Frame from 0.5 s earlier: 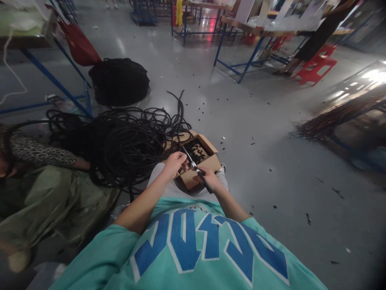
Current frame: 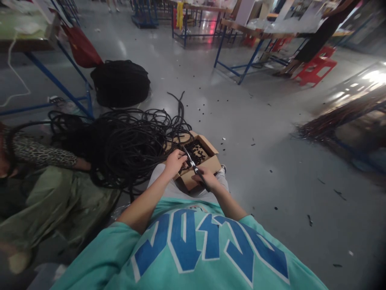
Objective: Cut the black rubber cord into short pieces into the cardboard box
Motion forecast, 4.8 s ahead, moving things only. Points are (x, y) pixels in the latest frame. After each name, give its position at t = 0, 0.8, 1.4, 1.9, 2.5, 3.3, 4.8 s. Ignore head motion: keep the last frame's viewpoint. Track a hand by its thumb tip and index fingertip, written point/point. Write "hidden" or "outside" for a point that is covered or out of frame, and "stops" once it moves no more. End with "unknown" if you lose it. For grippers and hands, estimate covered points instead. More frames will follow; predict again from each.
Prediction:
black-and-white handled scissors: (194, 166) (195, 162) (194, 159) (198, 157) (213, 169) (229, 170) (189, 165)
left hand: (186, 157)/(185, 156) (189, 154)/(187, 156) (190, 151)/(187, 155) (187, 149)/(186, 149) (164, 157)/(161, 154) (153, 163)/(150, 159) (192, 164)/(191, 165)
right hand: (192, 177)/(189, 170) (197, 173)/(194, 170) (194, 170)/(191, 164) (196, 164)/(195, 159) (209, 172)/(209, 171) (224, 174)/(225, 172) (209, 198)/(211, 200)

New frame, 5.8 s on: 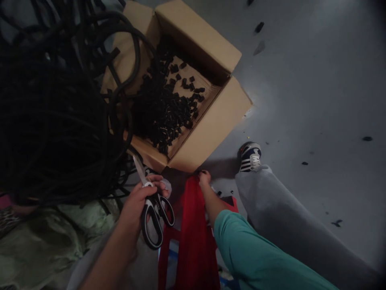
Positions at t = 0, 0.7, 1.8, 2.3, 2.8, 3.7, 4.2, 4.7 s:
black-and-white handled scissors: (150, 193) (143, 197) (135, 194) (99, 185) (99, 197) (80, 237) hidden hidden
small black cord offcuts: hidden (199, 166) (213, 166) hidden hidden hidden hidden hidden
left hand: (157, 188)/(160, 179) (150, 191)/(152, 182) (143, 187)/(144, 178) (108, 180)/(113, 176) (89, 187)/(105, 183) outside/(108, 276) unknown

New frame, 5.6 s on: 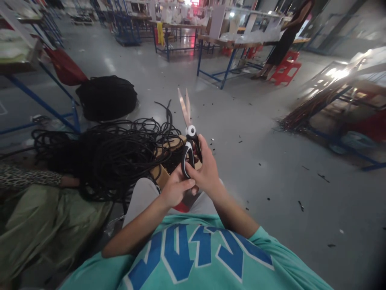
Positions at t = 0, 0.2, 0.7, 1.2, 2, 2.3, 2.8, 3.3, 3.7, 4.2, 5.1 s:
black-and-white handled scissors: (191, 136) (184, 140) (171, 156) (163, 161) (155, 165) (149, 169) (132, 160) (137, 158) (137, 160) (149, 160) (183, 173)
left hand: (197, 180)/(192, 170) (193, 187)/(191, 171) (189, 185)/(188, 168) (179, 177)/(181, 168) (172, 180)/(171, 170) (163, 176)/(166, 172) (149, 169)/(152, 170) (161, 178)/(159, 167) (162, 180)/(159, 168) (167, 177)/(166, 169) (173, 181)/(174, 176)
right hand: (186, 161)/(199, 133) (185, 162)/(194, 137) (183, 167)/(179, 150) (175, 172)/(170, 157) (171, 175)/(160, 166) (165, 177)/(155, 172) (168, 180)/(161, 184) (162, 189)/(158, 193) (160, 193)/(157, 198) (173, 190)/(166, 197) (181, 185)/(184, 182)

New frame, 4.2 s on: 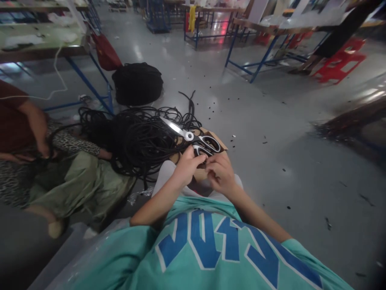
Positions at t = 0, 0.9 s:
black-and-white handled scissors: (192, 138) (212, 159)
left hand: (207, 156)/(205, 149) (202, 164)/(203, 160)

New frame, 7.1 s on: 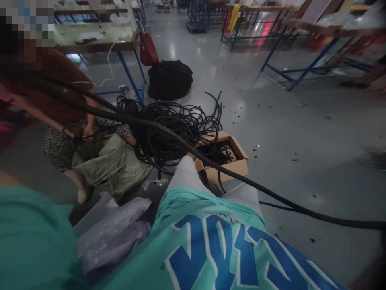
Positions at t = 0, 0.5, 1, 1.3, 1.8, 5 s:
black-and-white handled scissors: hidden (340, 146) (227, 165) (249, 172) (314, 192) (247, 147)
long black rubber cord: hidden (221, 187) (208, 161) (220, 160) (268, 140) (238, 171)

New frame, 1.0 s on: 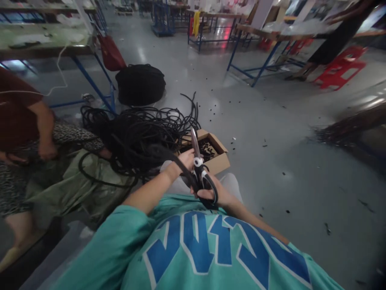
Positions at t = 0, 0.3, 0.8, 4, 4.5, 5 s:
black-and-white handled scissors: (199, 165) (221, 168) (276, 174) (219, 144) (204, 153) (215, 156)
long black rubber cord: (181, 165) (196, 161) (234, 135) (216, 168) (197, 167) (179, 168)
right hand: (197, 194)/(195, 181) (217, 192)/(213, 188) (270, 182)/(265, 182) (214, 158)/(215, 154) (200, 171)/(202, 165) (215, 174)/(212, 155)

